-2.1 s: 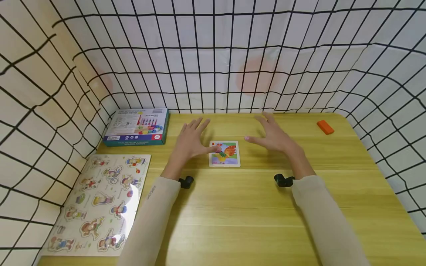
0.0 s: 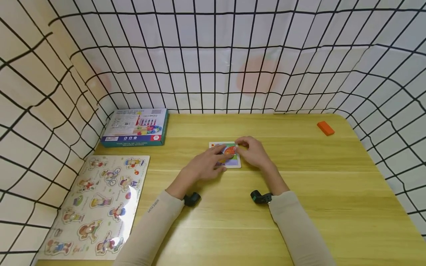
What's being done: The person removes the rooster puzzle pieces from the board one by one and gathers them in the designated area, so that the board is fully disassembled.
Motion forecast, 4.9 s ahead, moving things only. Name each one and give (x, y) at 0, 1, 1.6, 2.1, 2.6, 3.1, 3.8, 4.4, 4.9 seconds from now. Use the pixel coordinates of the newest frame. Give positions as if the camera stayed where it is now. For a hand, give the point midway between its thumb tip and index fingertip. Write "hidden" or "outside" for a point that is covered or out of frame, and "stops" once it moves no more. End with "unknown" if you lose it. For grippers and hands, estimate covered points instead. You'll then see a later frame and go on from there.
green and red puzzle piece: (232, 147) (232, 147) (232, 147) (231, 146) (231, 145) (243, 142) (271, 143) (279, 145) (279, 145)
right hand: (238, 145) (239, 145) (241, 144) (237, 145) (236, 144) (247, 141) (275, 140) (284, 144) (283, 146)

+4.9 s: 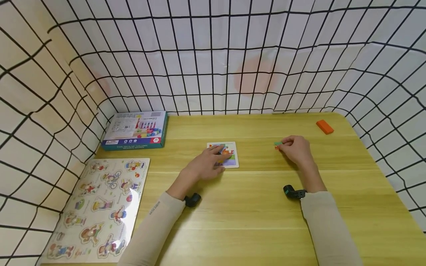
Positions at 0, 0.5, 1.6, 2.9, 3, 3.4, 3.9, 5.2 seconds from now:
light blue puzzle piece: hidden hidden (222, 148) (222, 148) (222, 148) (223, 147) (223, 147) (243, 143)
right hand: (282, 145) (283, 145) (242, 142) (228, 145) (228, 145) (228, 145) (228, 145) (248, 141)

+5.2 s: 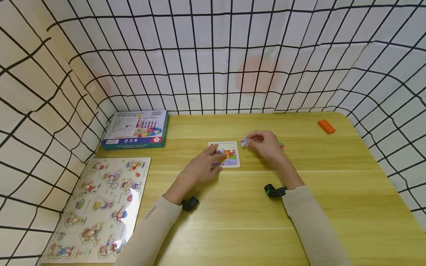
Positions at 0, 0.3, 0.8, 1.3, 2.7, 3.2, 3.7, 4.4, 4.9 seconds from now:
light blue puzzle piece: (244, 143) (257, 141) (266, 143) (266, 145) hidden (268, 146) stops
right hand: (249, 141) (263, 140) (271, 140) (271, 142) (245, 142) (232, 144) (226, 146) stops

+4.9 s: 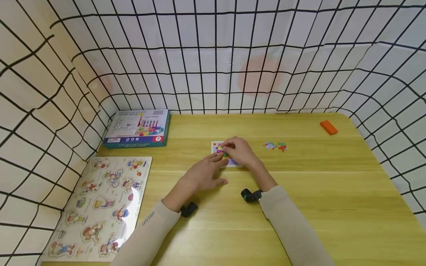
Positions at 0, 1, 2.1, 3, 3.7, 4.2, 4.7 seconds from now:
rooster head puzzle piece: (219, 147) (220, 147) (223, 146) (256, 142) (257, 145) stops
right hand: (225, 147) (225, 147) (228, 144) (260, 140) (261, 143) (263, 141) (257, 144)

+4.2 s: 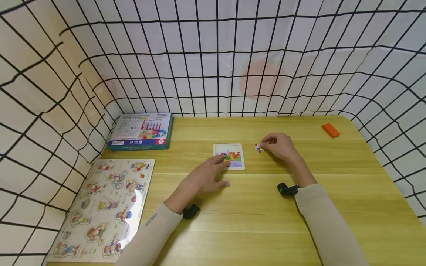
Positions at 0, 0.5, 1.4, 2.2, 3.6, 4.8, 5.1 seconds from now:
orange and red puzzle piece: (236, 156) (236, 156) (236, 156) (235, 156) (235, 155) (251, 151) (264, 156)
right hand: (264, 143) (259, 147) (240, 153) (240, 153) (241, 154) (256, 150) (271, 154)

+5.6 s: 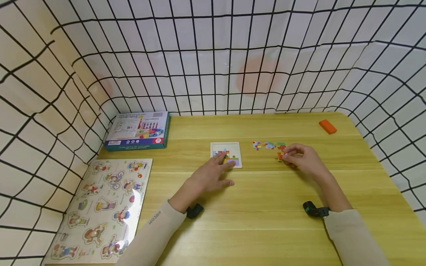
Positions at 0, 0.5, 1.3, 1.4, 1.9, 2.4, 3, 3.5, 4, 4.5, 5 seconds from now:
right hand: (286, 155) (288, 154) (288, 154) (287, 153) (267, 148) (244, 148) (235, 150) (232, 151) stops

